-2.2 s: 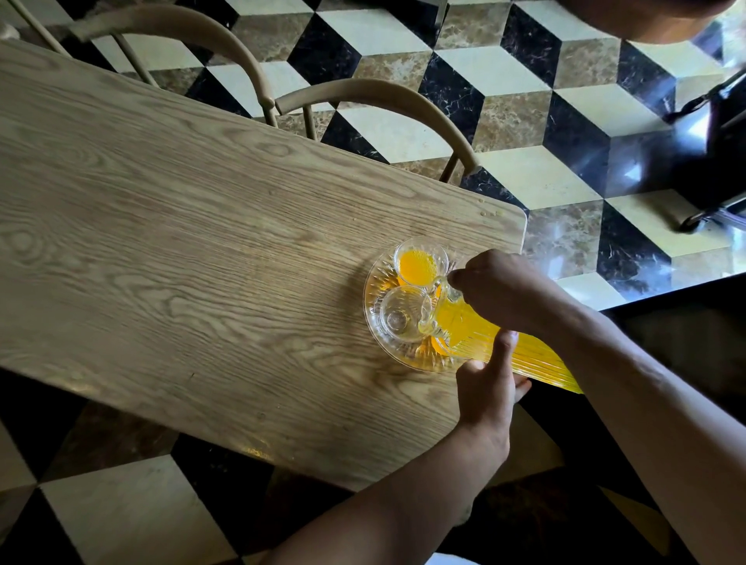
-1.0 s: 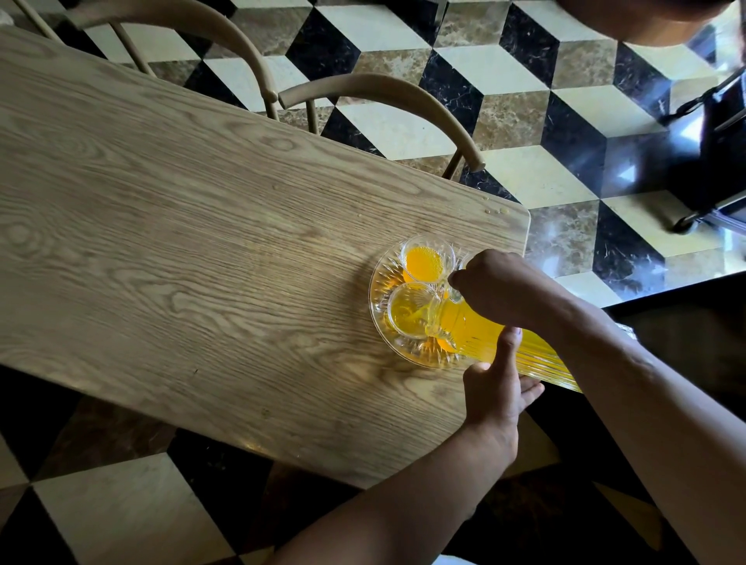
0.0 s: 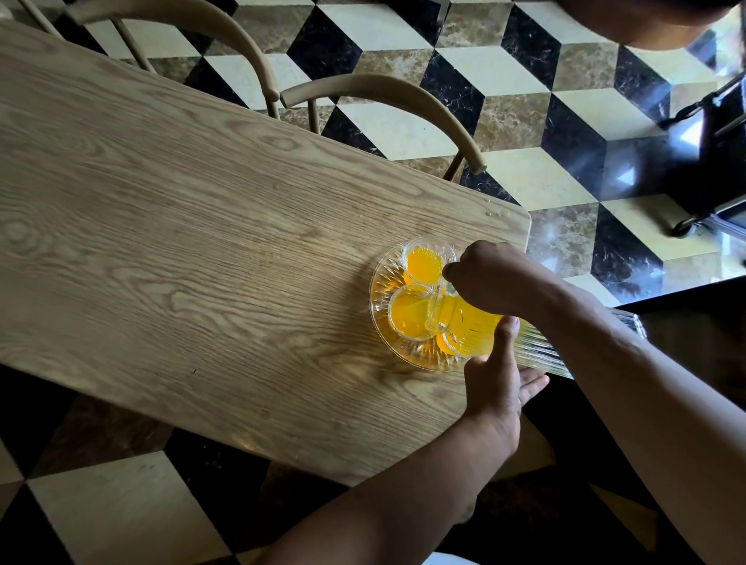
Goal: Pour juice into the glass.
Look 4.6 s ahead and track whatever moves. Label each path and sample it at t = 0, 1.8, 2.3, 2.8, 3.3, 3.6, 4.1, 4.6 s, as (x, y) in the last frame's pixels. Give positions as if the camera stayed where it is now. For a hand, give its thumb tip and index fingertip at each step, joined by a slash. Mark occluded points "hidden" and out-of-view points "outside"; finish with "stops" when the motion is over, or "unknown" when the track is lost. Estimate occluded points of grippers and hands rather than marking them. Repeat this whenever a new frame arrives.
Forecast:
ribbed glass pitcher: (525, 332) (528, 314) (519, 334) (516, 362) (503, 434) (423, 444) (307, 344) (300, 211)
right hand: (456, 268)/(470, 290) (437, 263)/(446, 280) (447, 260)/(458, 280) (487, 262)/(491, 290) (530, 329)/(519, 376) (456, 379)/(437, 404) (300, 273)/(285, 313) (279, 210)/(275, 235)

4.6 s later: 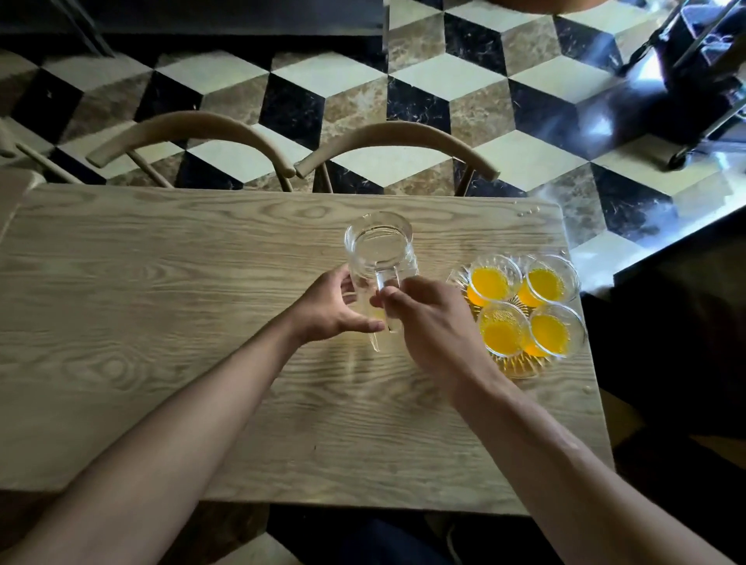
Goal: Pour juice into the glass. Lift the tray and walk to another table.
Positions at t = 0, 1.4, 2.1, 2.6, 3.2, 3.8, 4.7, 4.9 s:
small glass cup: (502, 331) (502, 331) (502, 331) (502, 331) (502, 331) (485, 337) stops
small glass cup: (552, 332) (552, 332) (552, 332) (552, 332) (552, 332) (539, 339) (543, 343) (543, 344)
left hand: (381, 330)/(375, 281) (378, 324)/(375, 261) (384, 325)/(360, 253) (489, 385)/(448, 348) (438, 342)/(427, 325) (430, 315)/(421, 307) (430, 313)/(442, 310) (430, 312)/(443, 310)
right hand: (383, 288)/(381, 310) (386, 303)/(380, 299) (529, 306)/(525, 281) (660, 344)/(650, 318) (602, 341)/(602, 332) (571, 315)/(572, 314) (565, 312)/(564, 317) (566, 312)/(565, 316)

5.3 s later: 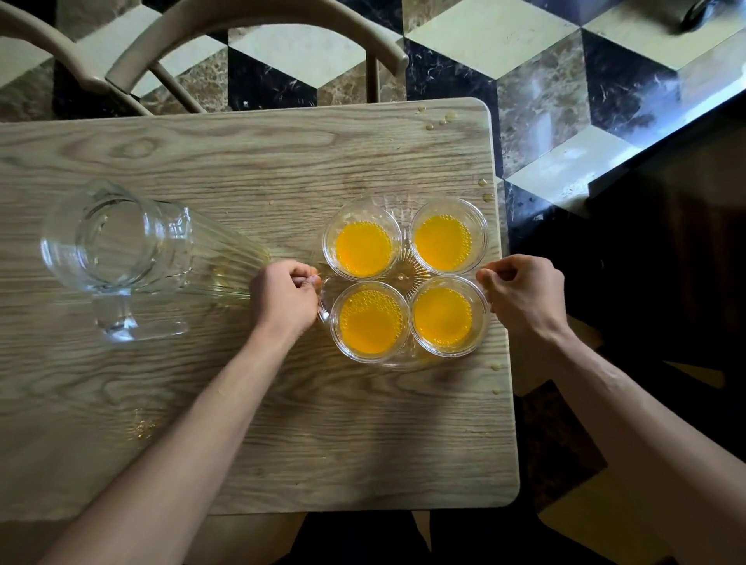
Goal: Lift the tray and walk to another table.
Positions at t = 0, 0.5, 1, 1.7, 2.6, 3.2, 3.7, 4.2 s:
round glass tray: (403, 280) (409, 319) (399, 368) (300, 529) outside outside outside outside
small glass cup: (362, 245) (366, 279) (347, 332) (223, 540) outside outside outside outside
small glass cup: (445, 239) (458, 272) (448, 318) (296, 467) outside outside outside outside
small glass cup: (369, 322) (374, 361) (364, 421) outside outside outside outside outside
small glass cup: (446, 316) (457, 358) (455, 408) (364, 534) outside outside outside outside
left hand: (310, 281)/(318, 279) (308, 313)/(318, 318) (288, 376)/(301, 381) outside outside outside outside outside
right hand: (483, 267)/(484, 272) (500, 306)/(497, 308) (492, 346)/(494, 346) (383, 431)/(370, 448) outside outside outside outside

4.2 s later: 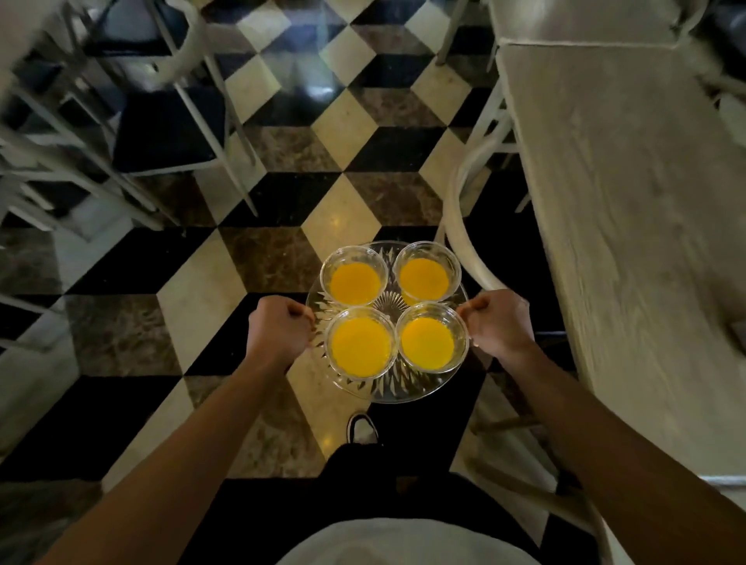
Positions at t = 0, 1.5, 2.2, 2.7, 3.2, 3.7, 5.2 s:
round glass tray: (389, 319) (379, 52) (370, 4) outside outside outside outside
small glass cup: (354, 280) (359, 26) outside outside outside outside outside
small glass cup: (425, 276) (403, 25) outside outside outside outside outside
small glass cup: (360, 344) (360, 64) (353, 15) outside outside outside outside
small glass cup: (430, 339) (403, 61) (390, 13) outside outside outside outside
left hand: (300, 316)/(313, 319) (324, 53)/(331, 54) (323, 4)/(328, 2) outside outside outside outside
right hand: (463, 305)/(460, 315) (423, 46)/(423, 52) (410, 2)/(407, 3) outside outside outside outside

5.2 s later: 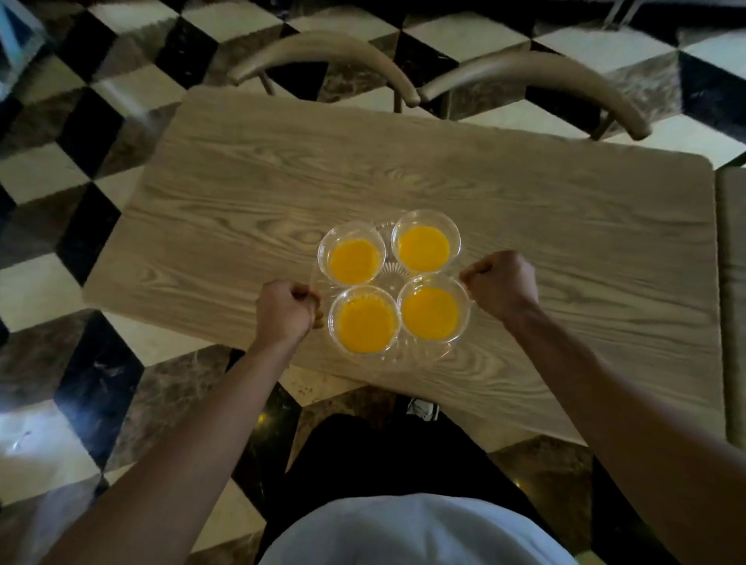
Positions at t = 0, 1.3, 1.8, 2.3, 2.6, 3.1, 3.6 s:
round glass tray: (390, 294) (387, 240) (379, 237) (374, 236) stops
small glass cup: (352, 256) (368, 211) (361, 209) (357, 208) stops
small glass cup: (424, 245) (425, 219) (416, 217) (411, 218) stops
small glass cup: (365, 322) (357, 263) (349, 259) (344, 257) stops
small glass cup: (432, 310) (410, 272) (401, 268) (394, 267) stops
left hand: (315, 292)/(322, 296) (325, 224)/(329, 233) (328, 212)/(325, 228) (327, 209)/(321, 227) (326, 211)/(321, 227) stops
right hand: (466, 274)/(465, 277) (449, 250)/(447, 260) (439, 249)/(438, 261) (434, 248)/(430, 254) (431, 249)/(426, 251) (430, 250)/(427, 261) (434, 253)/(428, 261)

